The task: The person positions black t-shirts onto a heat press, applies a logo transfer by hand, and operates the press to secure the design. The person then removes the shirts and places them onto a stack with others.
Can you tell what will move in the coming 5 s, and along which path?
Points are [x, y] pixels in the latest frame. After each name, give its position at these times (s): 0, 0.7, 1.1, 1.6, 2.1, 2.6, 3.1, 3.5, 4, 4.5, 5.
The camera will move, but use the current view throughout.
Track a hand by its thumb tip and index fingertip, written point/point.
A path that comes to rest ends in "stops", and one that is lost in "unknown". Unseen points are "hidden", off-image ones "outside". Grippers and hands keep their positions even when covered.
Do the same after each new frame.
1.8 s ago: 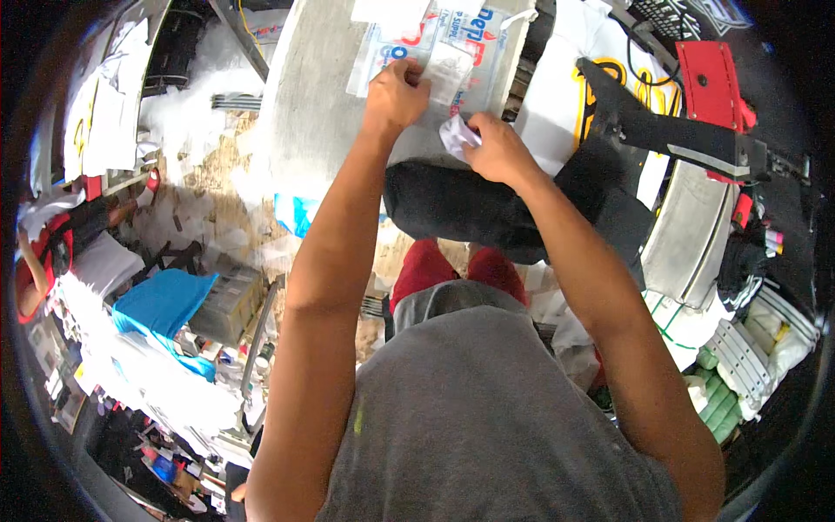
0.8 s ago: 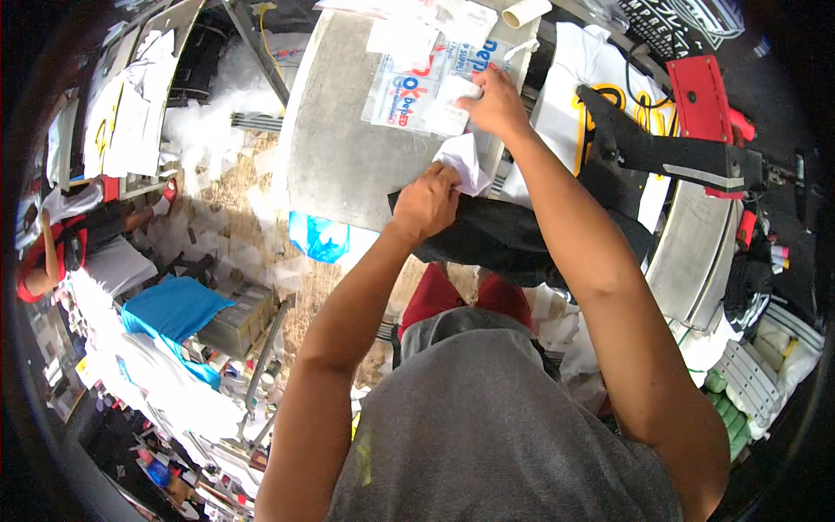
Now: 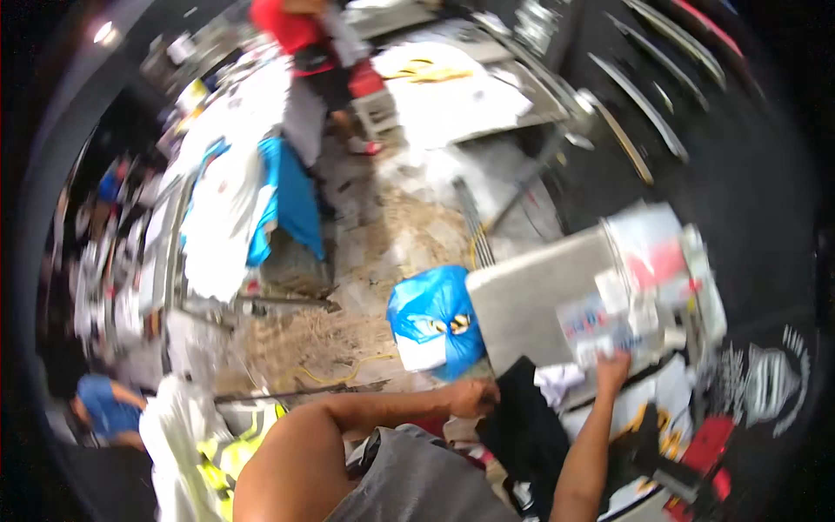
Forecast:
translucent logo transfer label: [598, 350] [622, 348] [635, 347] [678, 428] hidden hidden hidden hidden [567, 512] [593, 495] [592, 494]
left hand: [489, 406]/[497, 396] [392, 429]/[389, 423] [374, 426]/[371, 418] [500, 375]/[503, 370] [617, 423]/[621, 418] [594, 451]/[601, 447] [572, 416]/[575, 409] [570, 434]/[572, 428] [574, 502]/[586, 497] [599, 484]/[614, 481] [586, 485]/[598, 484]
right hand: [600, 350]/[616, 348] [626, 333]/[629, 329] [613, 343]/[614, 344] [699, 428]/[703, 417] unknown

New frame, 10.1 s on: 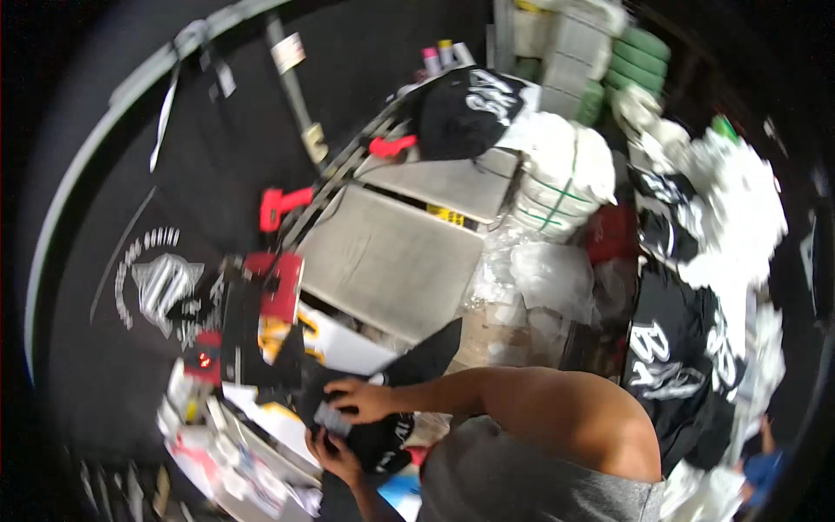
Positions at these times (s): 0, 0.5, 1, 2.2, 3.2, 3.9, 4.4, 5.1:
red and black heat press: [245, 326] [245, 326] [245, 326] [251, 333] [300, 376] [295, 375] [306, 398] [291, 409]
left hand: [330, 433]/[324, 427] [328, 434]/[321, 430] [333, 436]/[323, 429] [332, 432]/[322, 425] [322, 480]/[312, 474] outside outside [718, 441]/[715, 443]
right hand: [345, 416]/[330, 404] [343, 418]/[329, 407] [345, 420]/[331, 409] [189, 287]/[181, 276] [397, 481]/[359, 467] [383, 450]/[340, 452] [387, 453]/[337, 457] [367, 449]/[323, 461]

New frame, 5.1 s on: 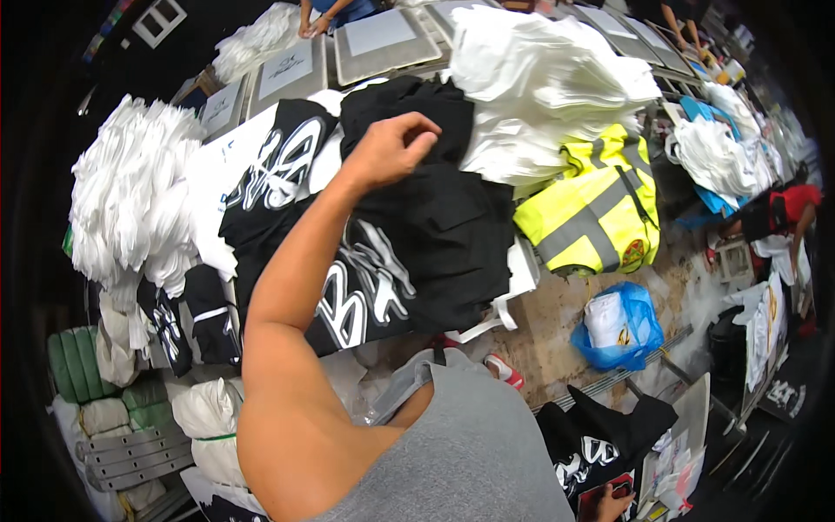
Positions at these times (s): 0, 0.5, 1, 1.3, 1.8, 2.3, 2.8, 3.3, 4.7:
red and black heat press: [607, 502] hidden hidden hidden outside outside hidden hidden hidden
left hand: [433, 139]/[435, 136] [434, 201]/[431, 203] [441, 190]/[434, 194] [436, 194]/[429, 197] [430, 190]/[421, 195] [435, 192]/[427, 195] stops
right hand: [608, 482]/[632, 489] [615, 478]/[638, 488] [613, 480]/[627, 493] [617, 475]/[627, 481] [617, 481]/[631, 493] [624, 478]/[631, 491] stops

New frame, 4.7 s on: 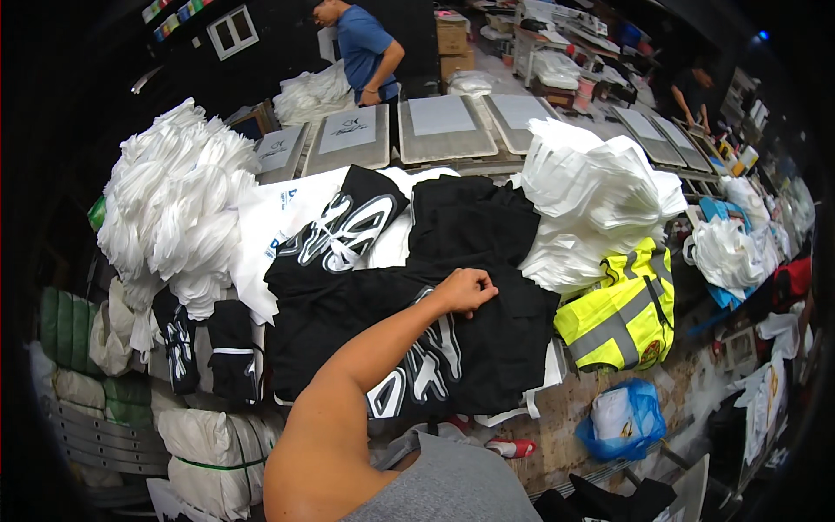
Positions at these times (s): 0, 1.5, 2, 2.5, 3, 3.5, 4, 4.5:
left hand: [496, 287]/[486, 292] [495, 289]/[486, 292] [366, 66]/[380, 54] [442, 116]/[457, 102] [499, 427]/[503, 422] [553, 423]/[556, 422] [533, 409]/[531, 404] [643, 510]/[646, 516]

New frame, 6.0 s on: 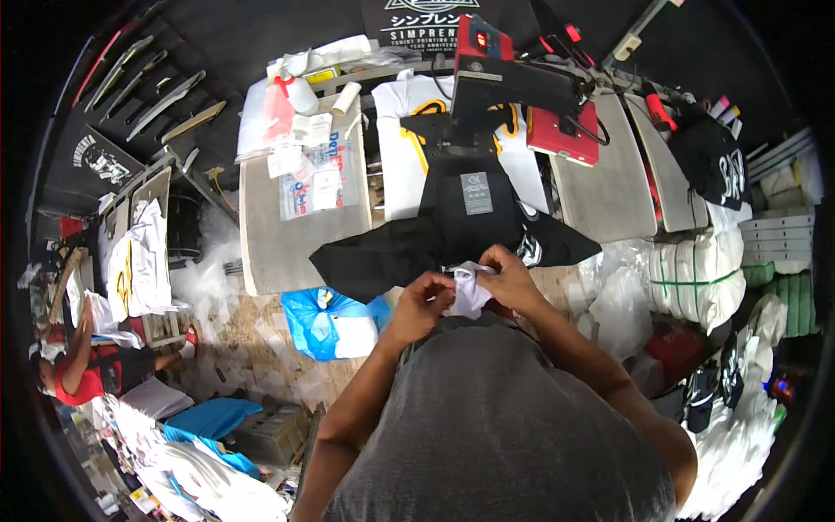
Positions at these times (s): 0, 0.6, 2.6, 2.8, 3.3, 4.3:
small white cloth: [468, 288] [470, 196] [466, 189] stops
left hand: [451, 288]/[451, 282] [429, 288]/[430, 279] [270, 170]/[266, 171] [308, 172]/[304, 169] [334, 121]/[319, 116] [334, 97]/[319, 86]
right hand: [473, 269]/[479, 262] [481, 197]/[474, 186] [489, 201]/[478, 189] stops

